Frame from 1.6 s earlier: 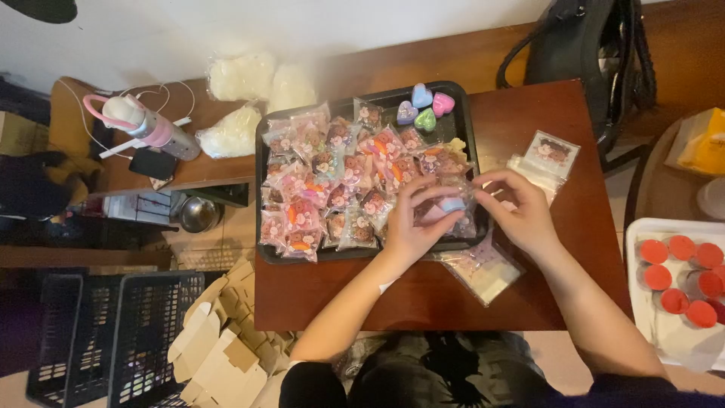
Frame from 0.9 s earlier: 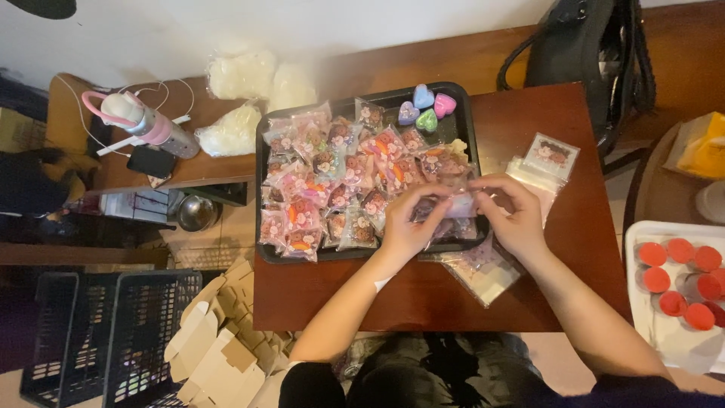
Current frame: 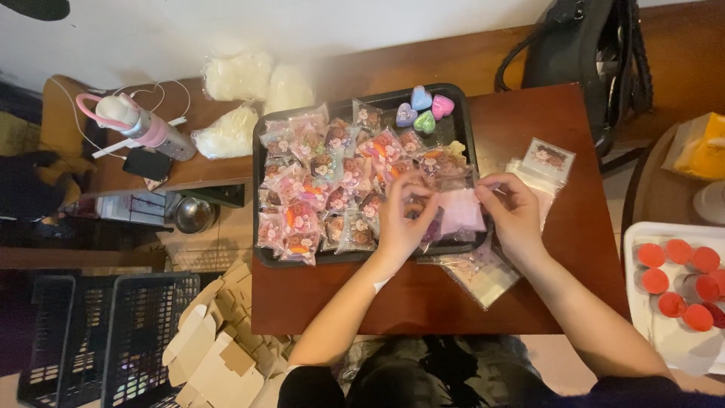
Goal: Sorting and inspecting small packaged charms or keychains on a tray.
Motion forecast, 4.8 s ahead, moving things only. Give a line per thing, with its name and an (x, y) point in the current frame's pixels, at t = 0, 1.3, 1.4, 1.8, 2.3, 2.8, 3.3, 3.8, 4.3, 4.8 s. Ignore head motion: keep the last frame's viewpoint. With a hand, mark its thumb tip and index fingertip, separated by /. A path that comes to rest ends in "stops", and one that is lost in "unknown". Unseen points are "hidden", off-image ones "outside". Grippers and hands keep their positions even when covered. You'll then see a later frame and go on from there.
pink printed bag with charm inside: (459, 211) (359, 179) (369, 189) hidden hidden hidden hidden hidden hidden hidden
purple heart charm: (406, 114) (406, 114) (406, 114) (406, 114) (409, 122) (413, 130) (417, 137) (404, 158) (405, 161) (409, 166)
crumpled beige wiping cloth: (454, 150) (454, 150) (454, 150) (454, 150) (458, 147) (462, 145) (440, 130) (407, 139) (427, 145) (427, 151)
left hand: (435, 198)/(425, 174) (356, 171)/(354, 157) (369, 178)/(372, 166) (392, 170)/(387, 168) (405, 117)/(405, 106) (406, 122)/(392, 105) (425, 153)/(408, 131) (413, 173)/(391, 146) (415, 178)/(396, 150) (411, 177)/(397, 155)
right hand: (480, 191)/(480, 185) (485, 182)/(485, 172) (472, 188)/(471, 178) (474, 173)/(465, 157) (453, 159)/(442, 137) (471, 147)/(468, 137) (441, 136)/(444, 111) (419, 148)/(401, 141) (413, 148)/(406, 164) (408, 153)/(405, 148)

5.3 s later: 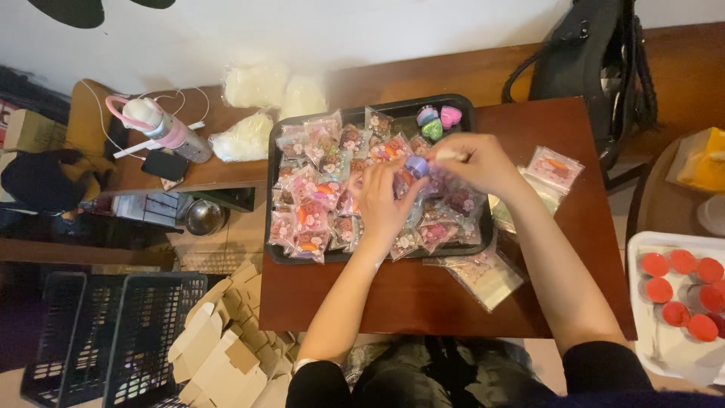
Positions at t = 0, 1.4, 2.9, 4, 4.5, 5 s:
purple heart charm: (416, 167) (423, 168) (523, 226) (509, 200) (439, 185) (448, 192)
crumpled beige wiping cloth: (449, 154) (447, 143) (467, 165) stops
blue checked plastic bag: hidden hidden hidden (516, 156) (449, 199) (441, 199)
stack of empty printed bags: (544, 184) (544, 184) (528, 198) hidden (533, 204) (533, 204)
left hand: (427, 182)/(403, 160) (432, 181)/(411, 158) (523, 242)/(515, 210) (509, 214)/(497, 184) (440, 197)/(438, 177) (429, 191)/(431, 172)
right hand: (435, 165)/(427, 156) (459, 139)/(469, 139) (526, 168)/(531, 154) (509, 155)/(512, 140) (444, 211)/(452, 179) (446, 202)/(446, 179)

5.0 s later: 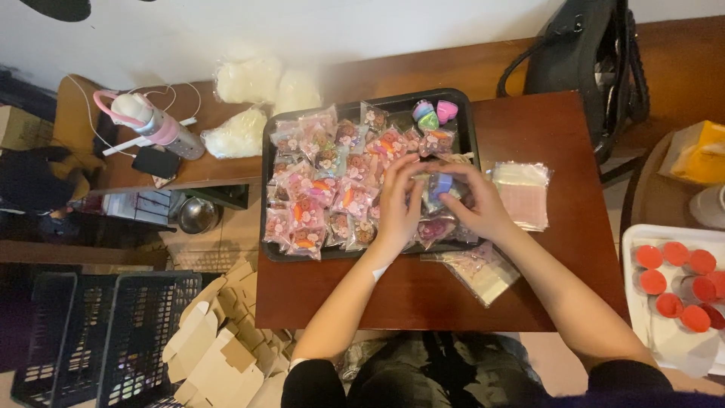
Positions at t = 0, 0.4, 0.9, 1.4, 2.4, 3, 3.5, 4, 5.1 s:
purple heart charm: (442, 185) (466, 169) (456, 180) (455, 180) (449, 185) (450, 189) (430, 197) hidden hidden
blue checked plastic bag: (435, 193) (439, 187) (437, 204) (438, 211) (436, 211) (433, 208) (436, 203) (437, 202) (443, 195)
left hand: (423, 185)/(425, 165) (428, 188)/(385, 140) (436, 195)/(419, 161) (444, 201)/(425, 169) (450, 206)/(419, 165) (451, 211)/(420, 162) (444, 203)/(418, 164) (439, 195)/(402, 155) (424, 185)/(424, 176)
right hand: (440, 195)/(440, 172) (459, 182)/(480, 159) (447, 192)/(470, 167) (444, 194)/(457, 163) (443, 200)/(452, 174) (446, 203)/(451, 174) (447, 205)/(444, 190) (450, 192)/(449, 184) (464, 180)/(461, 172)

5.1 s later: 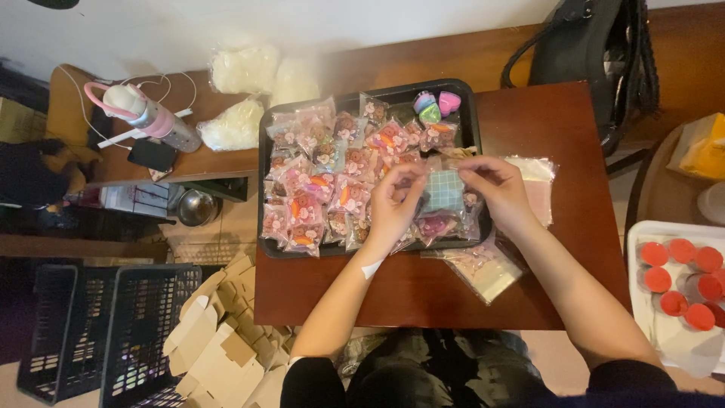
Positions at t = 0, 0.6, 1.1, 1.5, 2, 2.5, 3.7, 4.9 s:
light blue heart charm: (425, 101) (425, 101) (425, 101) (425, 101) (425, 101) (430, 100) (442, 184) (432, 186)
crumpled beige wiping cloth: (460, 152) (460, 152) (460, 152) (460, 152) (463, 153) (465, 155) (447, 163) (455, 174)
left hand: (423, 181)/(423, 171) (414, 185)/(428, 181) (425, 185)/(420, 160) (441, 203)/(448, 185) (456, 210)/(452, 187) (409, 110)/(426, 98) (445, 197)/(438, 176) (449, 202)/(430, 161)
right hand: (464, 175)/(461, 167) (471, 179)/(460, 179) (463, 179)/(463, 160) (482, 156)/(483, 148) (471, 166)/(467, 155) (476, 165)/(470, 155) (445, 194)/(444, 158) (450, 190)/(456, 162)

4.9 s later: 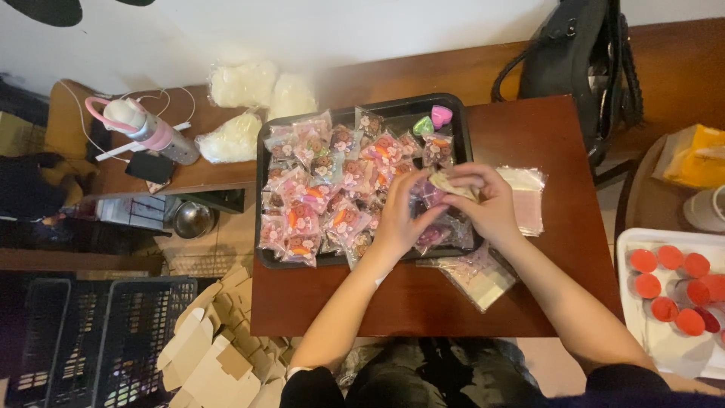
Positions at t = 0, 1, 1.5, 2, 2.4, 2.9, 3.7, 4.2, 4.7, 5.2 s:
light blue heart charm: (428, 195) (419, 186) (436, 192) (448, 196) (494, 237) (483, 221) (464, 192) (460, 202) (470, 199) (469, 196)
crumpled beige wiping cloth: (451, 184) (485, 145) (478, 157) (471, 168) stops
pink checked plastic bag: hidden hidden hidden hidden (523, 176) (533, 168) (483, 183) (451, 193) (443, 212) (447, 217)
stack of empty printed bags: (522, 201) (522, 201) (522, 201) (517, 200) (518, 219) (527, 221) (526, 216) stops
left hand: (445, 211)/(426, 170) (434, 196)/(418, 175) (446, 204)/(434, 176) (454, 211)/(438, 182) (504, 251)/(494, 231) (533, 238)/(516, 215) (454, 184)/(473, 179) (451, 208)/(453, 186) (444, 207)/(418, 166) (451, 214)/(442, 200)
right hand: (445, 199)/(452, 172) (495, 147)/(497, 130) (453, 164)/(450, 146) (508, 221)/(504, 202) (525, 174)/(524, 171) (535, 158)/(538, 157) (473, 201)/(476, 195) (460, 222)/(463, 185) (461, 214)/(472, 185) (469, 205)/(476, 185)

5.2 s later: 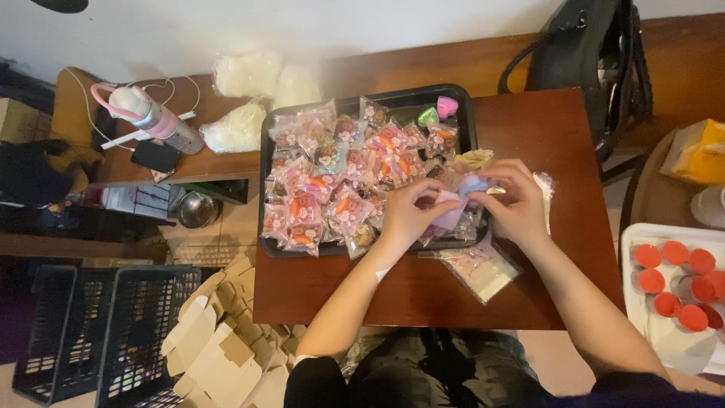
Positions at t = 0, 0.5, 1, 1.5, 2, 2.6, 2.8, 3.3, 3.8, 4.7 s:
light blue heart charm: (472, 187) (471, 189) (466, 193) (468, 196) (456, 196) (463, 201) (464, 201) hidden hidden hidden
pink checked plastic bag: (450, 209) (450, 208) (450, 206) (453, 204) (453, 203) (457, 207) (458, 207) (462, 207) (461, 205) (463, 199)
left hand: (455, 205)/(446, 191) (457, 206)/(449, 187) (457, 209)/(450, 183) (462, 211)/(460, 180) (459, 210)/(456, 183) (459, 213)/(455, 174) (463, 212)/(473, 189) (467, 216)/(466, 196) (455, 204)/(435, 166) (441, 188)/(441, 183)
right hand: (473, 197)/(480, 176) (476, 196)/(480, 180) (479, 201)/(479, 186) (481, 203)/(481, 188) (476, 207)/(475, 193) (495, 189)/(503, 172) (485, 189)/(489, 184) (496, 187)/(501, 181) (477, 196)/(476, 189) (484, 187)/(488, 173)

